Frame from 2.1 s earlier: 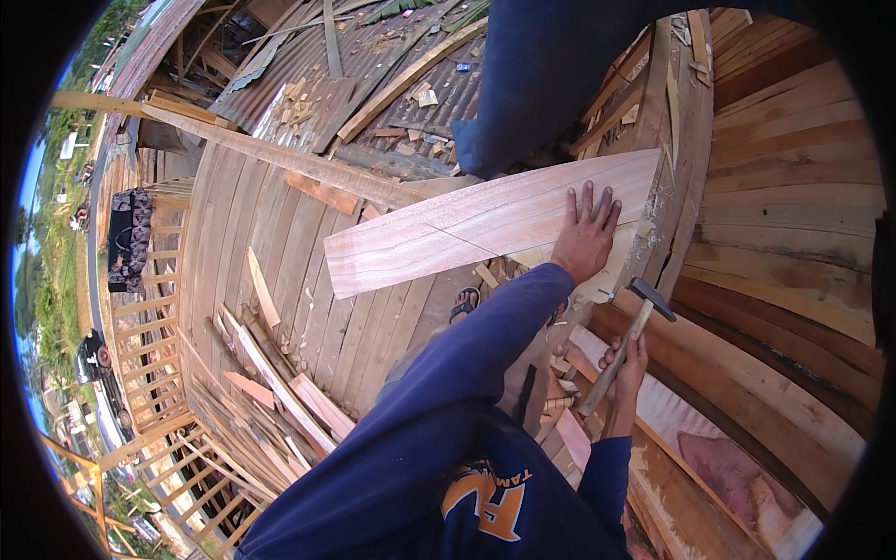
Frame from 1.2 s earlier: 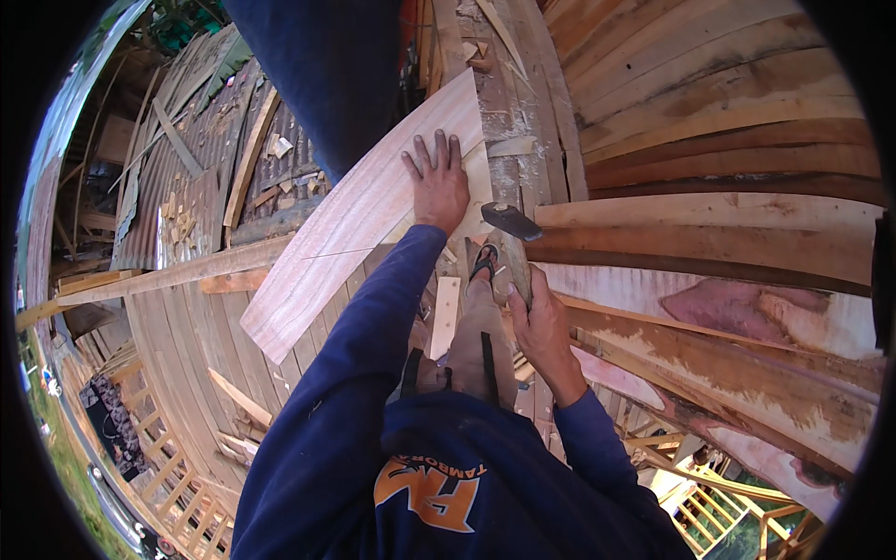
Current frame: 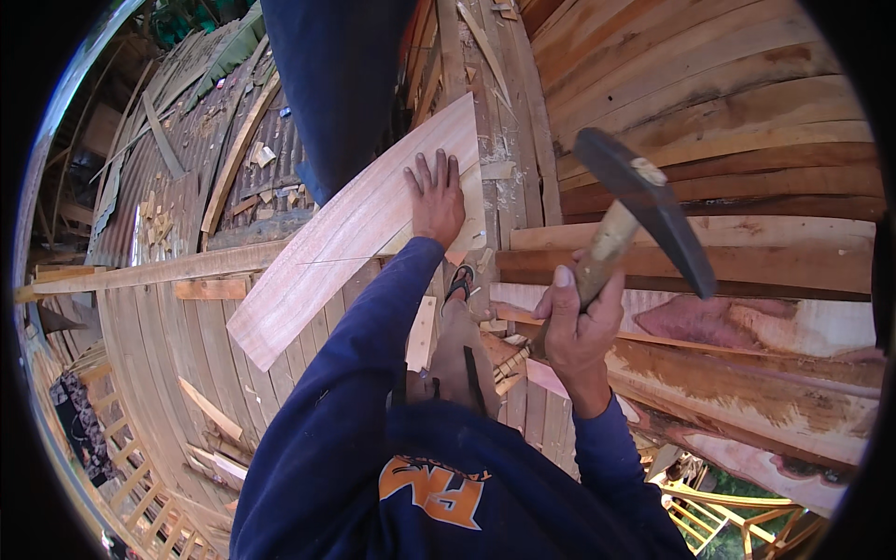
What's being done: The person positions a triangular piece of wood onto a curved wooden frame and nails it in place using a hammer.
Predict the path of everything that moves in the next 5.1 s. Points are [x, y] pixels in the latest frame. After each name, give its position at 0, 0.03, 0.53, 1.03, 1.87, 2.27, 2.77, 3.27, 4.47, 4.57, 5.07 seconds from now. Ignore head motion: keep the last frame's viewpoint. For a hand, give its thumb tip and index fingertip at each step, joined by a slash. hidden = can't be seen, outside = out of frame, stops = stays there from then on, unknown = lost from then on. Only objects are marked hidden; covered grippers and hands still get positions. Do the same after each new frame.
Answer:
wooden-handled hammer: [609, 238] [659, 257] [517, 269] [515, 270] [507, 269] [499, 316] [476, 316] [487, 310] [498, 297] [499, 297] [500, 281]
pinkish wooden plank with angled end: [357, 228] [357, 228] [357, 226] [359, 229] [358, 227] [365, 209] [375, 200] [385, 191] [351, 226] stops
right hand: [557, 278]/[567, 263] [575, 276]/[588, 259] [504, 296]/[515, 285] [522, 306]/[531, 295] [503, 303]/[515, 291] [493, 339]/[500, 330] [472, 336]/[477, 330] [483, 327]/[486, 318] [491, 317]/[500, 307] [490, 324]/[500, 313] [489, 301]/[500, 282]

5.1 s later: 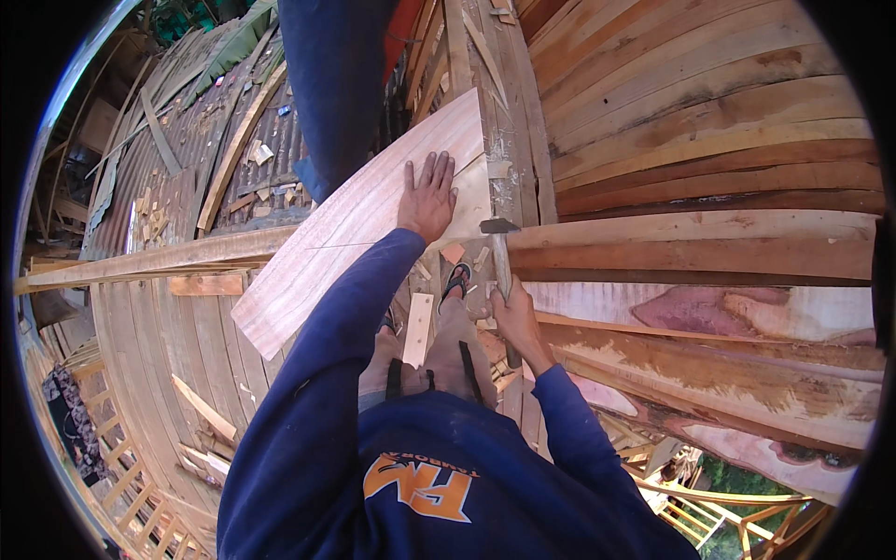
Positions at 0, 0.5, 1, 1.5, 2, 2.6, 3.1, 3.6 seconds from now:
wooden-handled hammer: [503, 266] [671, 320] [795, 368] [818, 375] [815, 344] [623, 291] [506, 267] [511, 249]
right hand: [493, 286]/[502, 267] [600, 280]/[596, 258] [793, 292]/[792, 300] [831, 306]/[839, 319] [810, 256]/[828, 279] [548, 275]/[563, 269] [494, 294]/[498, 282] [500, 284]/[501, 279]

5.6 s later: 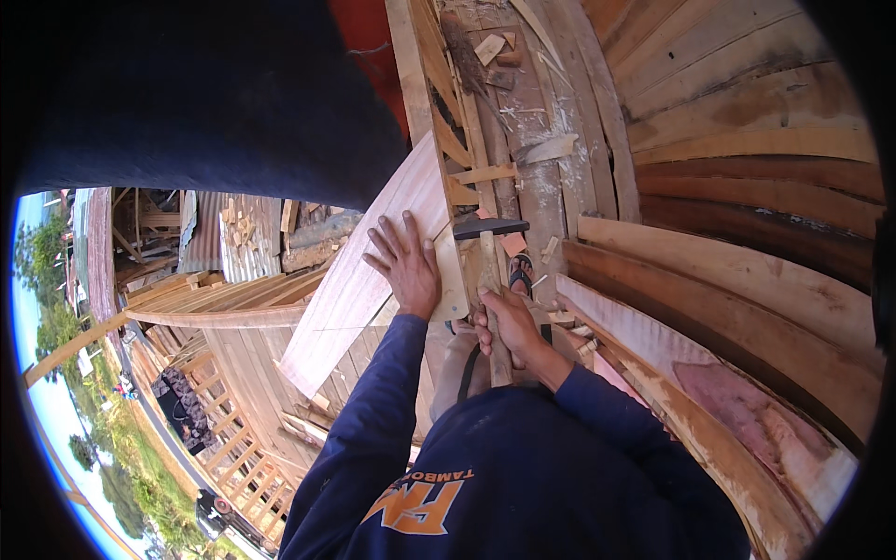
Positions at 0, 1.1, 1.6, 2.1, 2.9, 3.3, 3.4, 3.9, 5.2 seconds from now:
wooden-handled hammer: [490, 273] [487, 277] [504, 277] [496, 278] [497, 343] [516, 286] [487, 269] [482, 272] [432, 211]
left hand: [427, 241]/[406, 213] [436, 272]/[361, 224] [435, 269]/[363, 223] [434, 267]/[360, 221] [434, 261]/[362, 219] [434, 262]/[361, 216] [436, 266]/[363, 222] [434, 259]/[361, 215] [424, 271]/[375, 209]
right hand: [489, 286]/[485, 298] [500, 312]/[508, 290] [505, 305]/[514, 290] [507, 311]/[519, 294] [493, 365]/[494, 340] [504, 313]/[516, 295] [502, 301]/[514, 287] [493, 309]/[505, 296] [449, 242]/[458, 221]

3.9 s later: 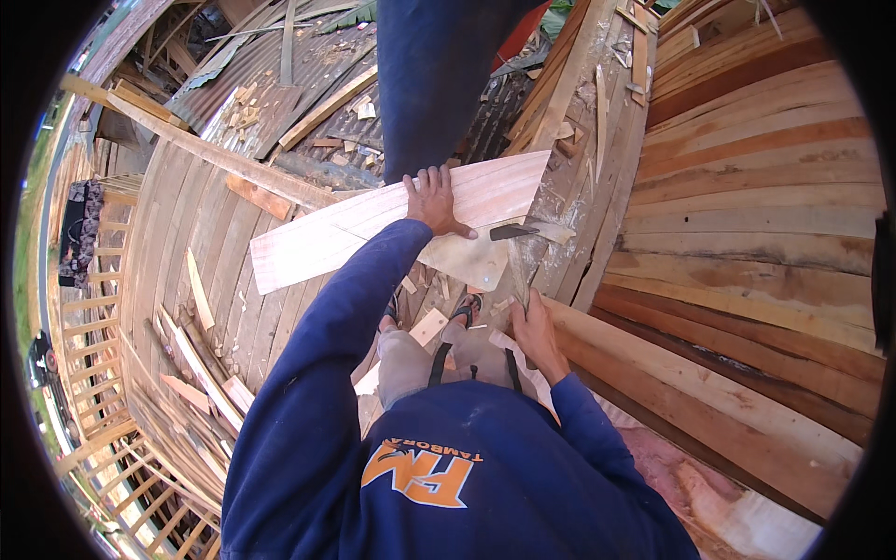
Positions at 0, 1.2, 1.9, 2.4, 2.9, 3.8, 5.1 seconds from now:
wooden-handled hammer: [518, 269] [516, 201] [508, 192] [518, 198] [527, 197] [510, 128] [531, 151]
pinkish wooden plank with angled end: [395, 217] [408, 206] [415, 205] [409, 216] stops
left hand: [472, 240]/[440, 166] [460, 243]/[460, 171] [450, 243]/[452, 173] [460, 245]/[459, 175] [488, 208]/[462, 170] stops
right hand: [512, 300]/[520, 298] [510, 231]/[525, 222] [496, 211]/[520, 205] [500, 213]/[515, 206] [506, 213]/[519, 211] [525, 124]/[534, 128] [542, 179]/[541, 151]

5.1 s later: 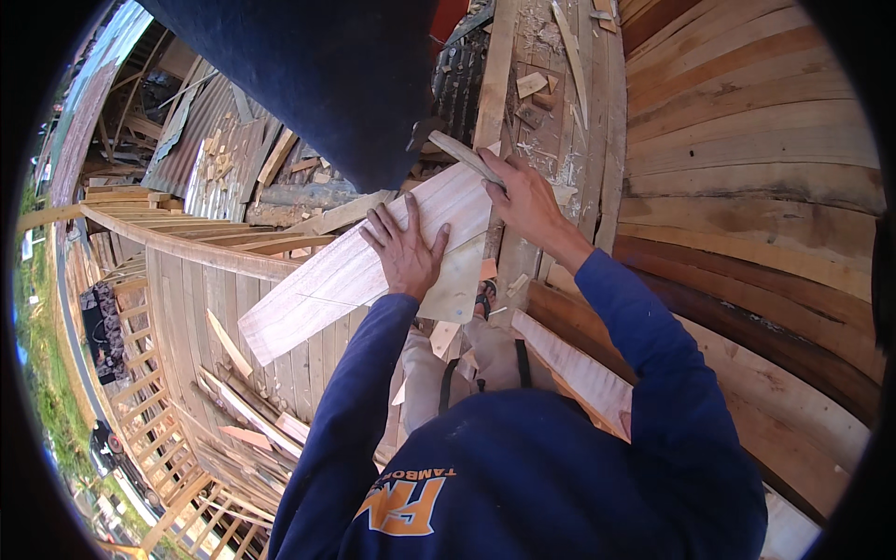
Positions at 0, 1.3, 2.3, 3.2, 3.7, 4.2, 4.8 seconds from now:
wooden-handled hammer: [466, 155] [483, 200] [460, 226] [443, 242] stops
pinkish wooden plank with angled end: [367, 259] [350, 272] [362, 261] [362, 257] [356, 254] [373, 240] [372, 244]
left hand: [446, 227]/[405, 194] [453, 222]/[412, 192] [425, 224]/[404, 198] [447, 231]/[395, 193] [445, 226]/[397, 190] [445, 218]/[395, 186] [436, 218]/[390, 187]
right hand: [491, 183]/[482, 149] [489, 231]/[503, 199] [450, 270]/[474, 233] [476, 468]/[473, 470] [449, 408]/[447, 410] [442, 386]/[439, 388] [441, 383]/[439, 385]

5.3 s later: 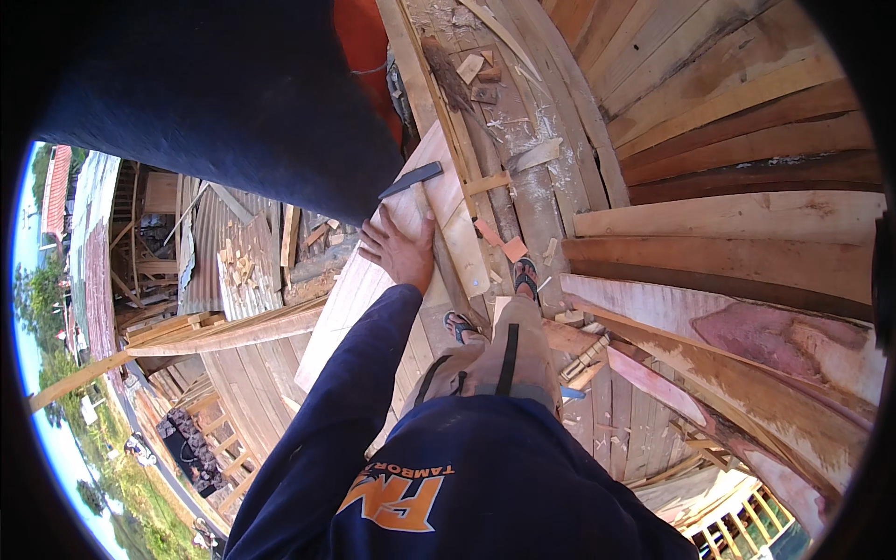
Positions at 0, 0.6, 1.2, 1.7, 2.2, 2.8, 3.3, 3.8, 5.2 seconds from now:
wooden-handled hammer: [431, 227] [431, 227] [431, 227] [435, 214] [451, 195] [478, 171] [473, 169] [473, 173] [552, 341]
pinkish wooden plank with angled end: [368, 269] [377, 253] [372, 266] [371, 275] [371, 277] [379, 270] [378, 253] stops
steel nail: hidden hidden [450, 225] [402, 228] [401, 215] [394, 222] [404, 194] [422, 173] [428, 169]
left hand: [430, 216]/[380, 207] [416, 219]/[370, 211] [420, 226]/[374, 216] [404, 232]/[391, 222] [403, 226]/[401, 224] [397, 232]/[398, 229] [404, 206]/[408, 200] [423, 171]/[422, 173] [432, 172]/[434, 170]
right hand: [533, 382]/[533, 386] [583, 410]/[577, 408] [454, 208]/[454, 208] [399, 214]/[408, 205] [443, 201]/[455, 181] [441, 174]/[457, 162] [441, 176]/[459, 163] [441, 172]/[457, 156] [547, 358]/[546, 358]

